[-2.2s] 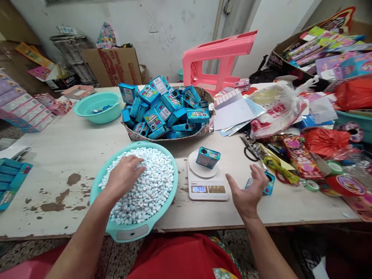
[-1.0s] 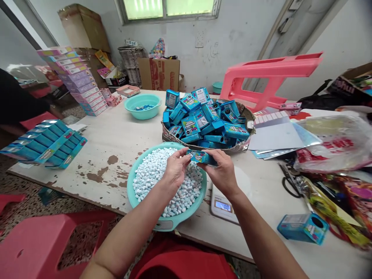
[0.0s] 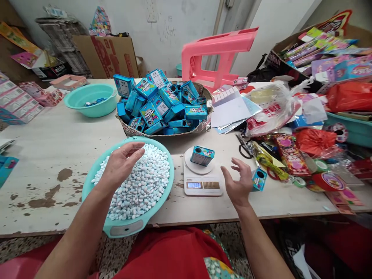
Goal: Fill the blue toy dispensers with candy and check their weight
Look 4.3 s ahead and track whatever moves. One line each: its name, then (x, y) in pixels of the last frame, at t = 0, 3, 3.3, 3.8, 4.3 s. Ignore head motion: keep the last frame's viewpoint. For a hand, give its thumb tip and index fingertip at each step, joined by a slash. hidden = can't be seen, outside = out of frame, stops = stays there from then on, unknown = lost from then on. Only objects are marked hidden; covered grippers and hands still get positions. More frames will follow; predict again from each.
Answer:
blue toy candy dispenser: (257, 180) (203, 165) (175, 161) (147, 161) (139, 157)
left hand: (145, 150)/(145, 144) (112, 155)/(119, 151) (133, 157)/(130, 157) (91, 140)/(101, 150) (87, 136)/(93, 149)
right hand: (223, 169)/(233, 159) (195, 168)/(197, 162) (158, 168)/(164, 156) (123, 181)/(132, 169) (112, 180)/(121, 169)

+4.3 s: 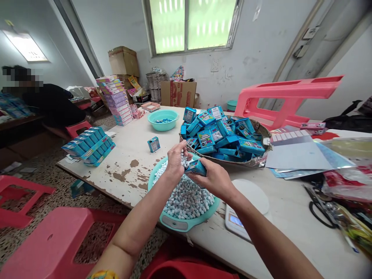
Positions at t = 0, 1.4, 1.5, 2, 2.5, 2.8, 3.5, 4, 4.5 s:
blue toy candy dispenser: (196, 167) (201, 164) (201, 164) (221, 166) (226, 170) (208, 169) (196, 156) stops
left hand: (188, 140)/(185, 149) (199, 134)/(199, 135) (201, 134)/(203, 136) (199, 167)/(197, 164) (193, 161)/(191, 163) (185, 144)/(183, 148) (190, 133)/(187, 140) (192, 131)/(190, 138) (192, 129)/(191, 136)
right hand: (191, 172)/(196, 167) (196, 164)/(200, 158) (197, 163)/(200, 157) (219, 166)/(223, 159) (220, 169)/(225, 160) (204, 168)/(208, 162) (192, 162)/(199, 159) (194, 161)/(200, 158) (194, 160)/(199, 155)

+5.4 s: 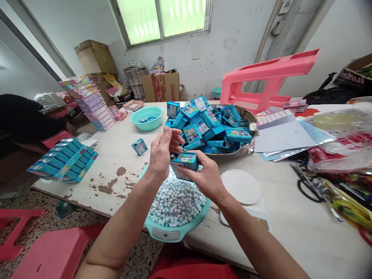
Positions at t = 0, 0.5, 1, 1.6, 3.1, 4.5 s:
blue toy candy dispenser: (184, 164) (185, 165) (253, 177) (248, 180) (185, 163) (245, 177)
left hand: (166, 124)/(180, 133) (177, 117)/(191, 122) (189, 172)/(187, 165) (184, 162)/(181, 166) (169, 128)/(172, 141) (178, 160)/(177, 162)
right hand: (178, 166)/(182, 155) (181, 172)/(182, 157) (249, 178)/(259, 172) (261, 181)/(270, 171) (180, 167)/(184, 157) (245, 177)/(251, 171)

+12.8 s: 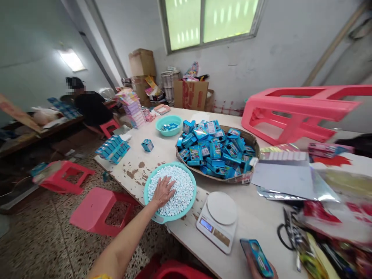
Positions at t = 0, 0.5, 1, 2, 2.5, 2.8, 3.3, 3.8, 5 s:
blue toy candy dispenser: hidden (205, 215) (189, 200) (167, 180) (169, 180) (169, 179) (168, 178) (176, 180) (168, 180)
left hand: (174, 191)/(176, 182) (174, 182)/(173, 182) (171, 173)/(171, 176) (161, 160)/(162, 164) (166, 160)/(167, 164) (165, 159)/(167, 162) (166, 158)/(167, 162) (173, 171)/(175, 169) (161, 159)/(165, 163)

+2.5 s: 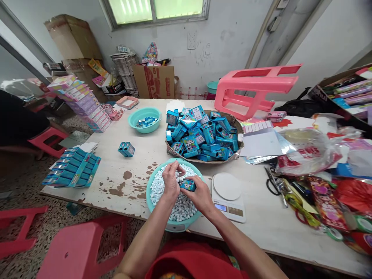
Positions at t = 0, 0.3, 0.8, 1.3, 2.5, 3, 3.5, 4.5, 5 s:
blue toy candy dispenser: (187, 185) (187, 184) (186, 184) (200, 183) (185, 186) (184, 181) (186, 178) (196, 180) (222, 180)
left hand: (177, 164)/(179, 168) (176, 162)/(178, 166) (178, 162)/(179, 166) (183, 173)/(183, 170) (170, 164)/(174, 167) (172, 159)/(174, 164) (175, 156)/(178, 161) (188, 156)/(190, 159) (183, 162)/(182, 161)
right hand: (182, 188)/(185, 181) (181, 187)/(184, 178) (180, 186)/(183, 178) (197, 188)/(201, 179) (180, 189)/(182, 180) (179, 186)/(182, 176) (180, 183)/(184, 173) (188, 181)/(192, 172) (219, 185)/(221, 175)

